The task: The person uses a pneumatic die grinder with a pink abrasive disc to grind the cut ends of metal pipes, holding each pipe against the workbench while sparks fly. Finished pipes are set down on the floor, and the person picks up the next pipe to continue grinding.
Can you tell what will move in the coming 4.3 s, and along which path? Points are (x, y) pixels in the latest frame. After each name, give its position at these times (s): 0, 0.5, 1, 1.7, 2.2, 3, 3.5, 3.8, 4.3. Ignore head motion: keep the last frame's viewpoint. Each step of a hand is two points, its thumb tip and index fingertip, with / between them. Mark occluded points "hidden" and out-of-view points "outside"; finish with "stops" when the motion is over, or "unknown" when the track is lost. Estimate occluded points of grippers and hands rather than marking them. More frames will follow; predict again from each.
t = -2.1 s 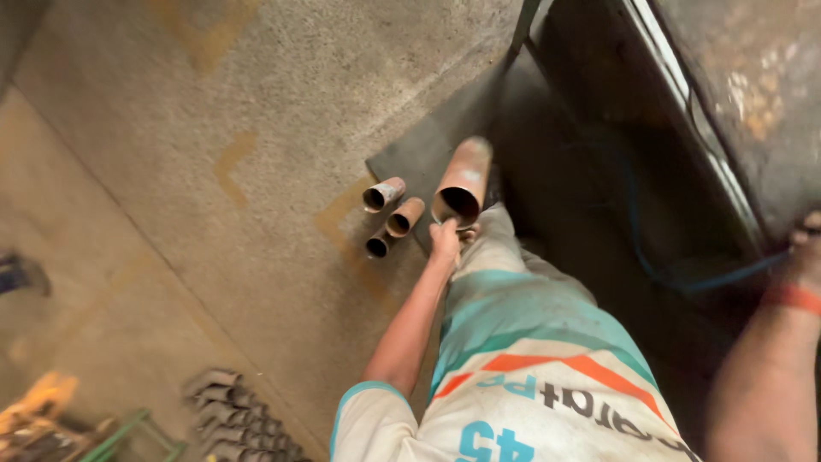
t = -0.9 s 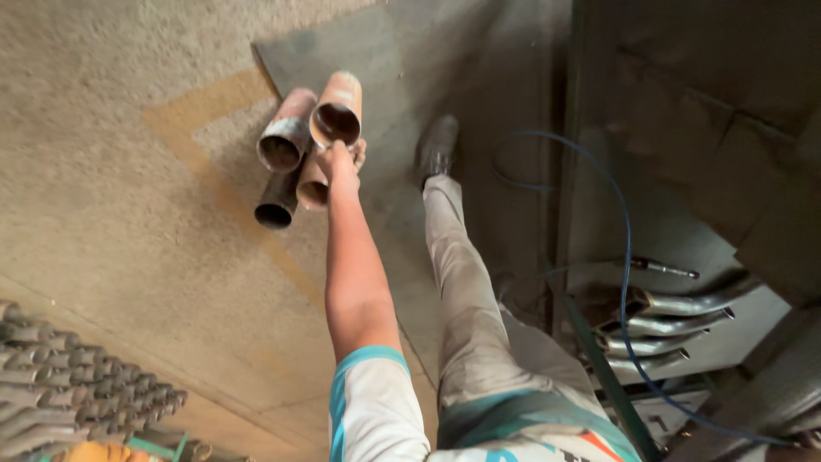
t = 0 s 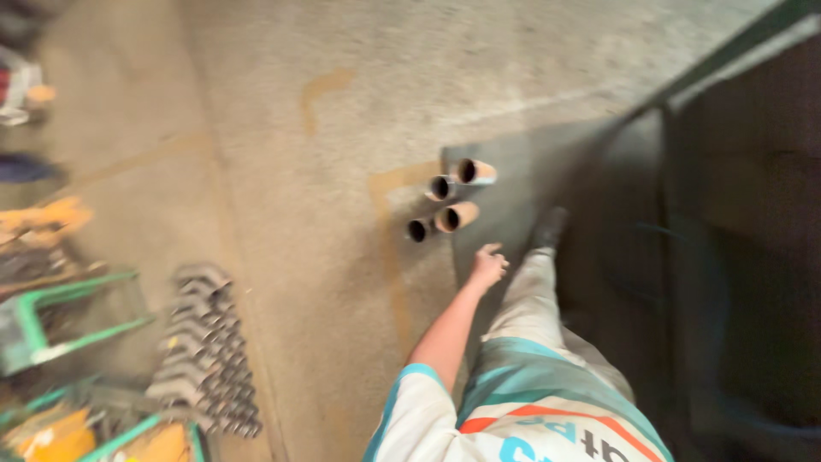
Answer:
left hand: (505, 250)/(505, 233) (468, 329)/(462, 315) (529, 315)/(526, 289) outside outside outside unknown

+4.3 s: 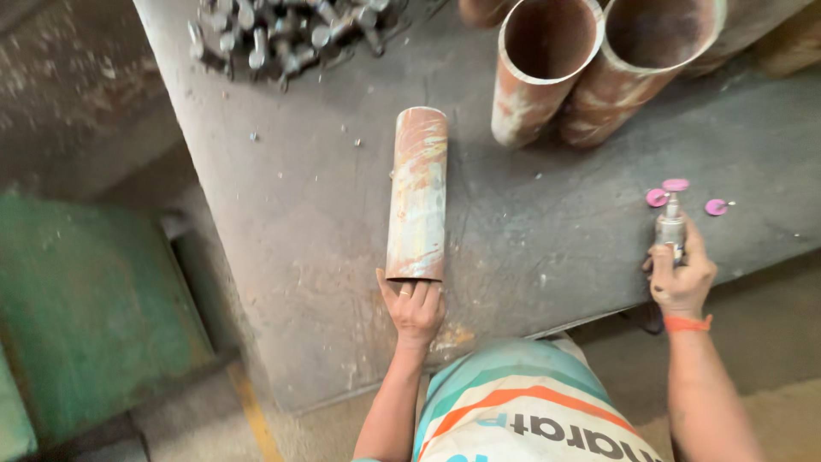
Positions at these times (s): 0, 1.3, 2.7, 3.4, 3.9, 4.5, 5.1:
pale grey rust-patched metal pipe: (418, 195) (359, 219) (488, 384) (407, 285) (430, 316) (438, 314) (438, 312)
pneumatic die grinder with pink disc: (670, 228) (674, 230) (672, 230) (669, 229) (624, 312) (586, 412) (576, 396)
left hand: (434, 285)/(437, 280) (381, 221)/(320, 191) (487, 376)/(473, 390) (417, 283)/(354, 292) (447, 304)/(376, 312) stops
right hand: (662, 244)/(675, 214) (665, 250)/(675, 222) (658, 245)/(678, 219) (657, 246)/(677, 216) (632, 320)/(615, 302) (593, 436)/(581, 386) (581, 414)/(574, 377)

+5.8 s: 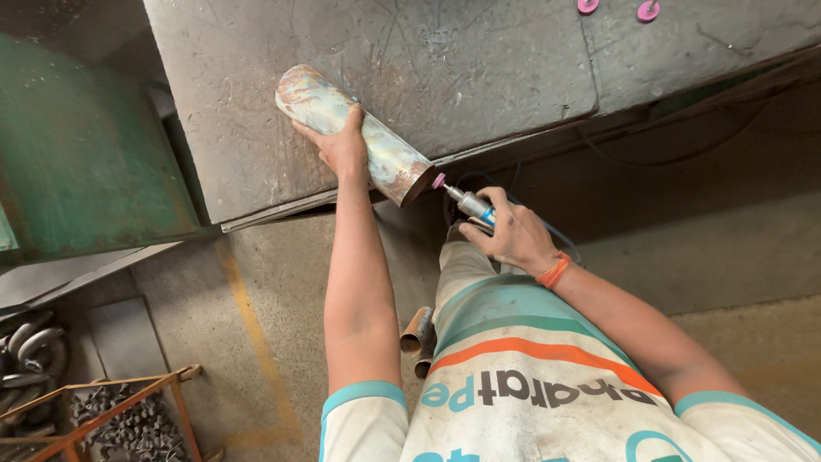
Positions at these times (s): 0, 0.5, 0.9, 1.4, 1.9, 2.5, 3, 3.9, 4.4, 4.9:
pneumatic die grinder with pink disc: (475, 207) (462, 204) (462, 194) (458, 200) (451, 214) (443, 225) (437, 227) (450, 211) (452, 208) (465, 211)
right hand: (464, 229)/(481, 193) (464, 221)/(460, 185) (461, 215)/(454, 181) (459, 218)/(453, 184) (452, 226)/(447, 193) (444, 235)/(437, 203) (440, 237)/(432, 204) (451, 220)/(446, 188) (454, 216)/(450, 187) (466, 225)/(463, 189)

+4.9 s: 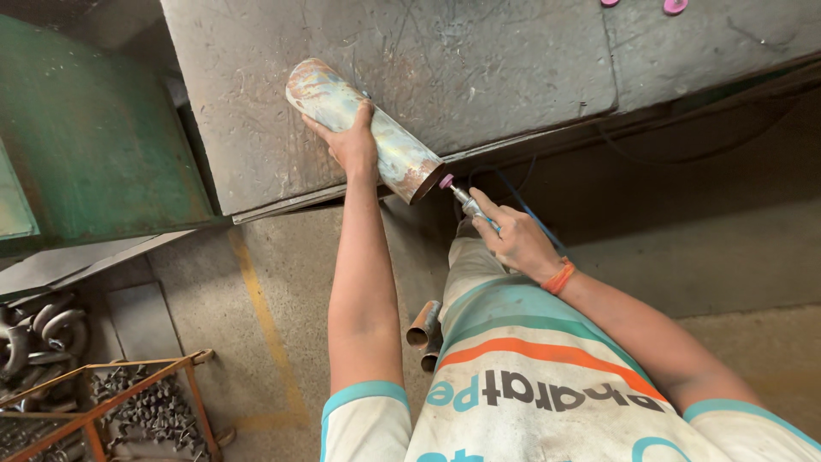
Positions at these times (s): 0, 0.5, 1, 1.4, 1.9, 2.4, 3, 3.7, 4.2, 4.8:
pneumatic die grinder with pink disc: (475, 209) (458, 210) (463, 204) (486, 196) (464, 198) (452, 217) (441, 233) (460, 212) (473, 197) (468, 195)
right hand: (476, 223)/(473, 186) (460, 223)/(456, 185) (466, 214)/(464, 182) (488, 206)/(489, 176) (469, 212)/(466, 176) (455, 230)/(449, 192) (445, 243)/(435, 210) (460, 217)/(457, 189) (474, 205)/(475, 179) (472, 206)/(472, 173)

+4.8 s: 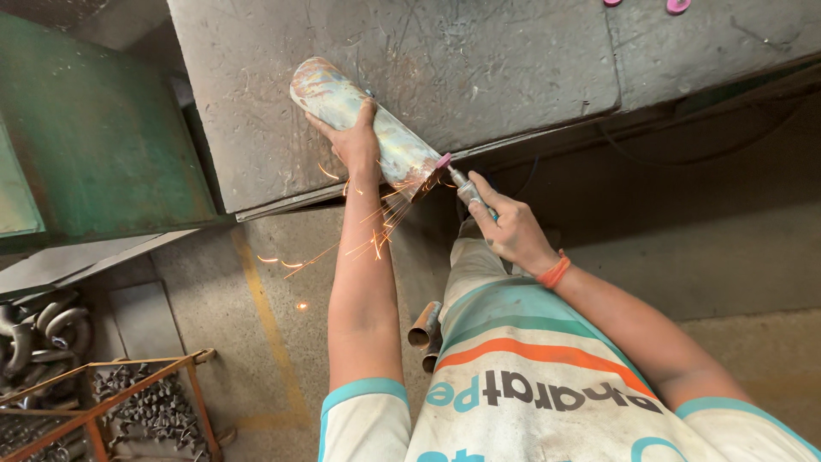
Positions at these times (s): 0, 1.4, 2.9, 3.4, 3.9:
pneumatic die grinder with pink disc: (470, 194) (496, 198) (473, 209) (462, 191) (461, 197)
right hand: (473, 205)/(473, 171) (496, 207)/(502, 178) (474, 227)/(473, 188) (466, 210)/(457, 175) (463, 212)/(455, 178)

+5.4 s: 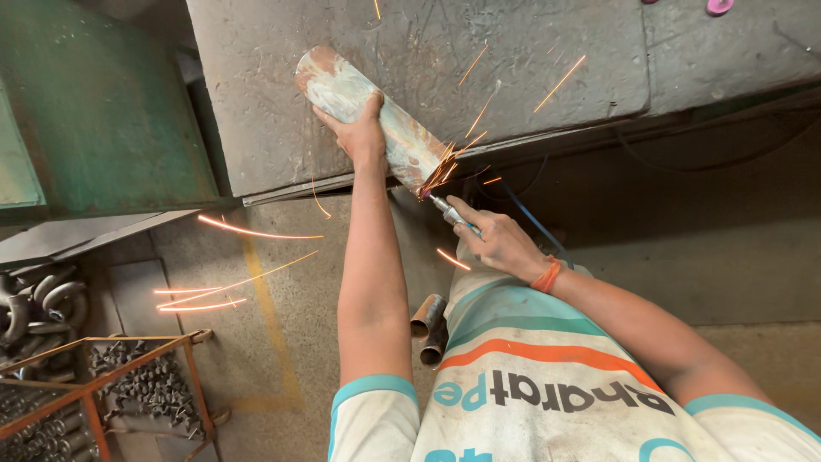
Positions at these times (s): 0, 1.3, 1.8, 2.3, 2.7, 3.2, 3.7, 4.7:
pneumatic die grinder with pink disc: (454, 216) (475, 194) (464, 205) (471, 197) (468, 206) (492, 188) (477, 193) (451, 217)
right hand: (458, 230)/(451, 193) (483, 201)/(481, 168) (467, 220)/(461, 184) (474, 209)/(471, 172) (473, 216)/(466, 186) (496, 201)/(497, 168) (481, 206)/(481, 172) (457, 231)/(450, 192)

